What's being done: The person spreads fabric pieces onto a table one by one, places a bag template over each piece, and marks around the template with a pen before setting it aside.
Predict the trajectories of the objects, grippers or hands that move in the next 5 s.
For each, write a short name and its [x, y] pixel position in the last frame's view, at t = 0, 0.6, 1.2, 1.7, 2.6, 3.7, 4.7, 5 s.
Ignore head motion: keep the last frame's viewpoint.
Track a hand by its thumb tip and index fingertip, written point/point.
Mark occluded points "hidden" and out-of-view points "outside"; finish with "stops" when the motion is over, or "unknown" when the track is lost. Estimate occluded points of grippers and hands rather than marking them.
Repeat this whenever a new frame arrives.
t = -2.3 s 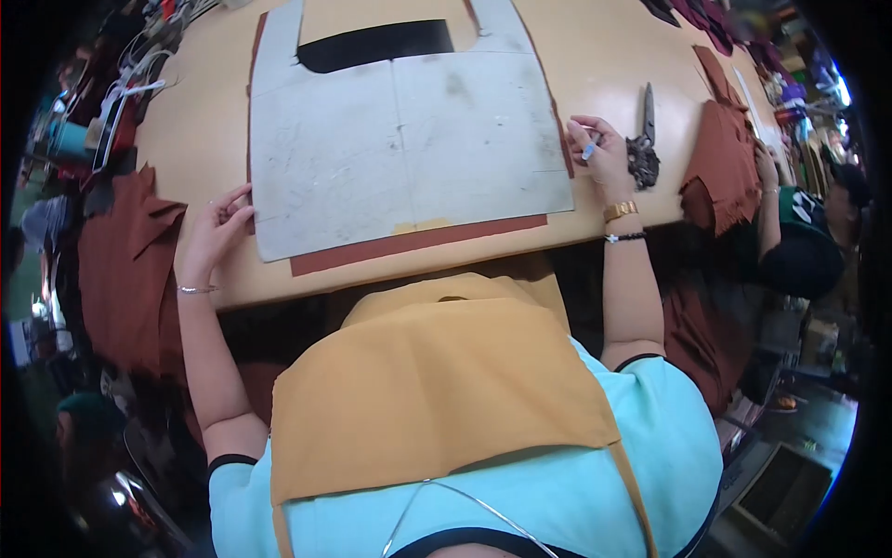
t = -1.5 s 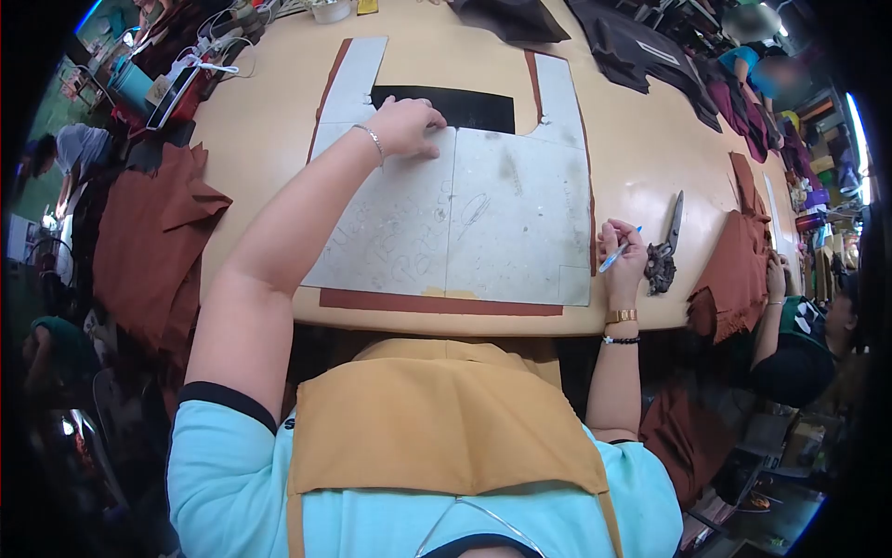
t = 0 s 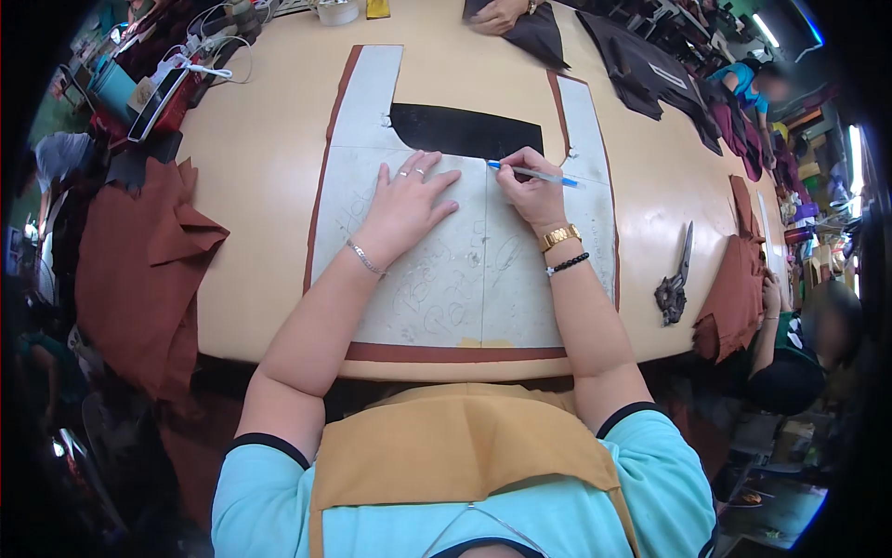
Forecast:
pale grey bag template: [484, 237] [484, 237] [484, 237] [484, 237] [484, 237] [479, 267] [665, 170] [649, 174]
blue ballpoint pen: [532, 173] [530, 145] [431, 113] [434, 113] [609, 163] [656, 264] [736, 284] [632, 181]
left hand: [453, 206]/[452, 175] [437, 219]/[413, 157] [438, 219]/[406, 153] [438, 220]/[410, 154] [438, 193]/[411, 144] [564, 373]/[533, 372] [439, 202]/[429, 177] [424, 185]/[409, 147]
right hand: [504, 166]/[507, 167] [499, 138]/[496, 133] [402, 121]/[407, 121] [406, 121]/[410, 118] [586, 157]/[586, 159] [635, 234]/[633, 224] [745, 260]/[743, 251] [617, 160]/[617, 145]

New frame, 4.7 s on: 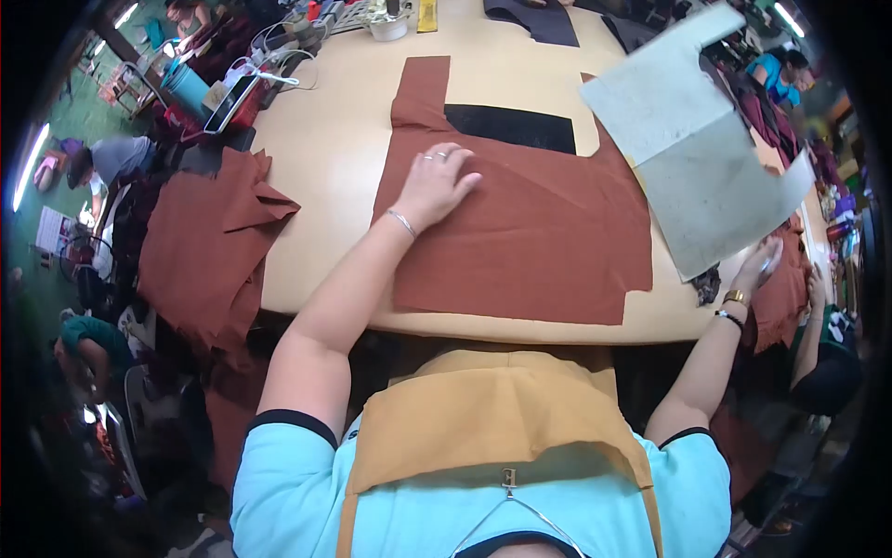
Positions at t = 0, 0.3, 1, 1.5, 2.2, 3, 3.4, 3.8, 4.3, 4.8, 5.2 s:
blue ballpoint pen: [768, 261] [650, 157] [481, 106] [482, 106] [628, 130] [656, 179] [663, 234] [652, 227] [654, 227] [652, 227] [647, 224]
rust-brown fabric piece: [516, 223] [516, 223] [516, 223] [516, 223] [516, 223] [511, 226] [449, 217] [233, 382] [276, 441] [276, 432] [254, 422]
left hand: [481, 179]/[472, 159] [469, 167]/[456, 138] [471, 168]/[450, 135] [472, 169]/[452, 136] [471, 167]/[454, 138] [430, 145]/[407, 137] [346, 152]/[336, 153] [127, 396]/[133, 389] [250, 462]/[222, 446] [229, 400]/[224, 396] [212, 319]/[187, 302]
right hand: [773, 234]/[772, 227] [634, 138]/[634, 126] [454, 114]/[458, 113] [456, 112]/[460, 112] [597, 121]/[597, 123] [635, 155]/[629, 149] [639, 196]/[629, 186] [635, 199]/[623, 192] stops

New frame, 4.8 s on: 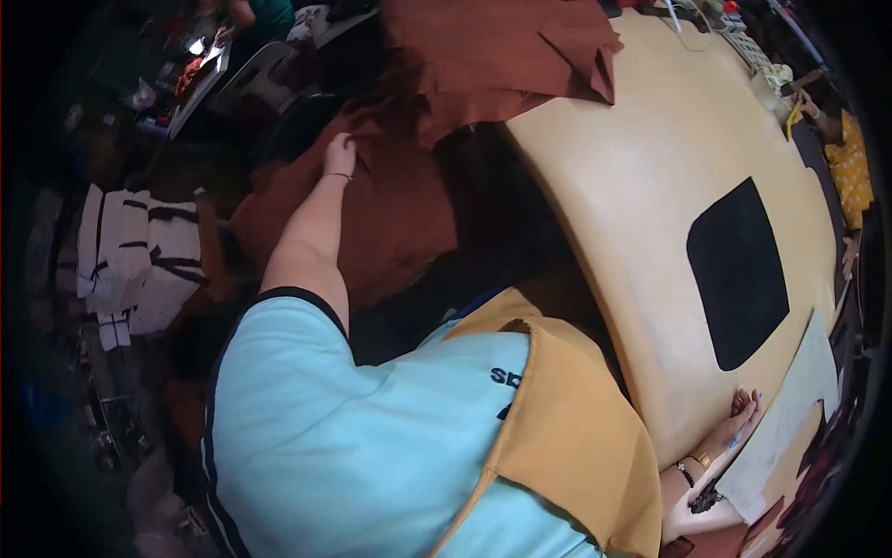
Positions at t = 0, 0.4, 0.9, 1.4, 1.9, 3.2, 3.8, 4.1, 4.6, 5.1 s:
blue ballpoint pen: [739, 431] [741, 426] [739, 421] [743, 431] [704, 366] hidden [701, 456] [678, 467] [728, 506] hidden
rust-brown fabric piece: [365, 209] [450, 217] stops
rust-brown fabric piece: [502, 56] [502, 56] [511, 34] [700, 242] [707, 243] hidden [723, 301] [703, 308] [697, 314] [697, 314]
left hand: [354, 143]/[353, 136] [459, 77]/[453, 41] [598, 36]/[588, 42] [669, 349]/[703, 329] [687, 324]/[695, 312] unknown
right hand: [754, 403]/[754, 391] [752, 402]/[752, 390] [751, 400]/[750, 389] [760, 412]/[759, 400] [695, 356]/[716, 349] unknown

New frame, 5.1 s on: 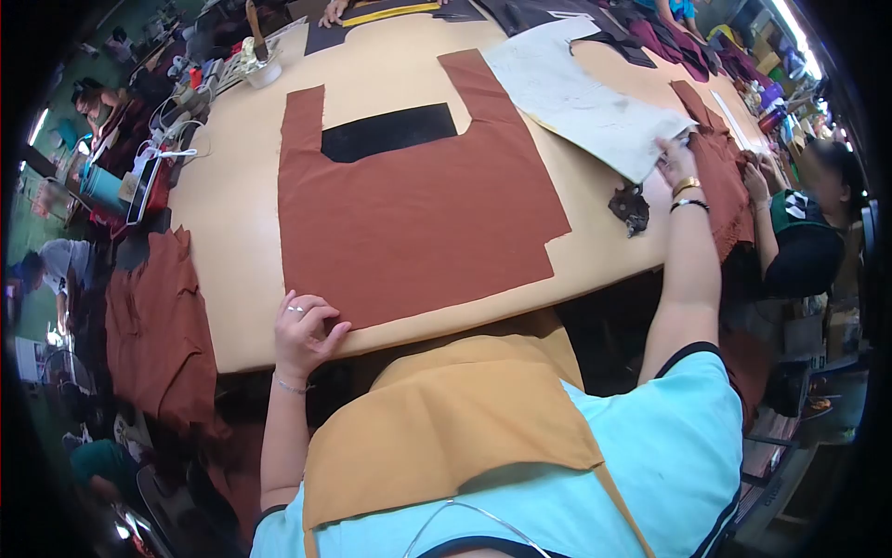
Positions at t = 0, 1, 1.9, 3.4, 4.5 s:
pale grey bag template: [578, 100] [429, 107] [416, 213] [423, 220] [407, 220]
left hand: [345, 323]/[332, 316] [324, 185]/[357, 186] [300, 253]/[287, 242] [294, 244]/[283, 229] [295, 245]/[283, 231]
right hand: [660, 128]/[663, 129] outside [542, 188]/[550, 172] stops

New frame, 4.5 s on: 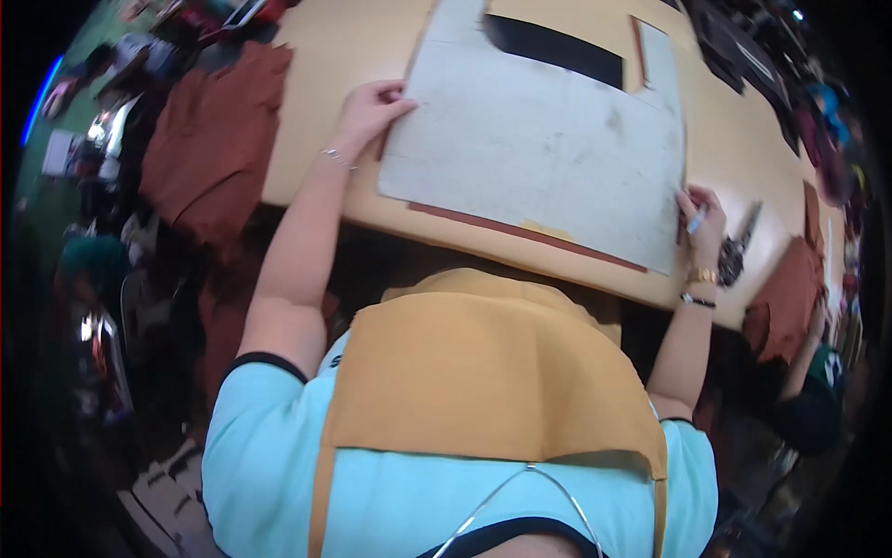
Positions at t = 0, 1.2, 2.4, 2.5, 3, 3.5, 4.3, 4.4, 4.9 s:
blue ballpoint pen: [697, 219] [705, 165] [610, 78] [615, 72] [523, 21] [518, 23] [667, 81] [686, 100] [680, 96]
left hand: [413, 105]/[403, 86] [542, 97]/[547, 67] [522, 96]/[510, 68] [523, 94]/[503, 60] [526, 92]/[498, 54] [527, 93]/[493, 51] [526, 93]/[501, 57] stops
right hand: [677, 193]/[686, 187] [697, 137]/[685, 128] [584, 68]/[585, 69] [586, 62]/[587, 62] [497, 23]/[501, 24] [493, 26]/[497, 25] [637, 67]/[636, 70] [660, 84]/[660, 87] [660, 88]/[661, 91]

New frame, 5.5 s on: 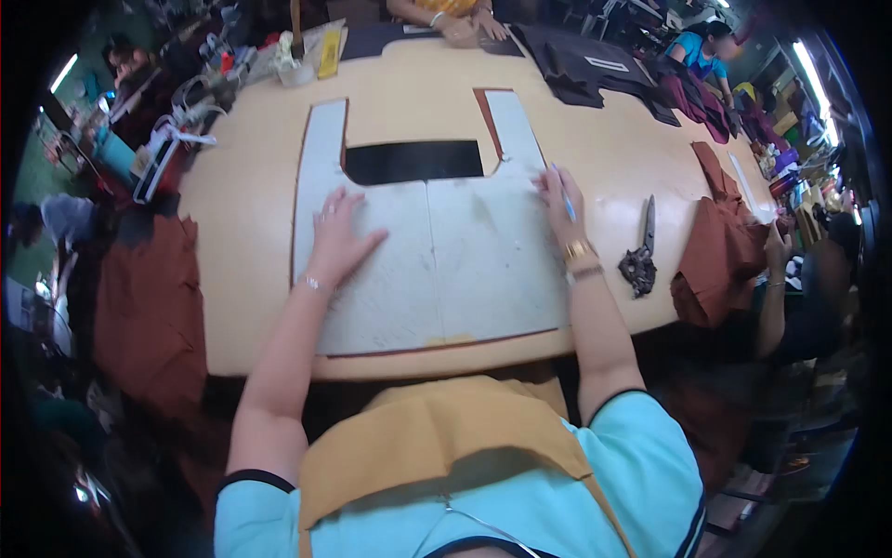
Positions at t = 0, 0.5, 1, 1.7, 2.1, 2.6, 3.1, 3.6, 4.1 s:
pale grey bag template: [432, 248] [432, 249] [498, 188] [605, 179] stops
blue ballpoint pen: [564, 195] [598, 250] [663, 267] [565, 238] [560, 233] stops
rust-brown fabric piece: [429, 254] [429, 254] [429, 254] [421, 253] [197, 313] [207, 470] [258, 476] stops
rust-brown fabric piece: [151, 314] [151, 314] [151, 314] [151, 314] [151, 314] [151, 314] [151, 314] [151, 304] [370, 257]
left hand: [383, 237]/[355, 199] [349, 289]/[302, 247] [333, 274]/[295, 244] [306, 248]/[300, 244] [94, 319]/[103, 303] [196, 546]/[194, 536] [169, 445]/[155, 442] [152, 309]/[153, 303] [405, 345]/[393, 312]
right hand: [550, 172]/[542, 176] [570, 234]/[574, 221] [638, 227]/[643, 209] [552, 232]/[572, 201] [538, 227]/[542, 207] [539, 229]/[544, 209] stops

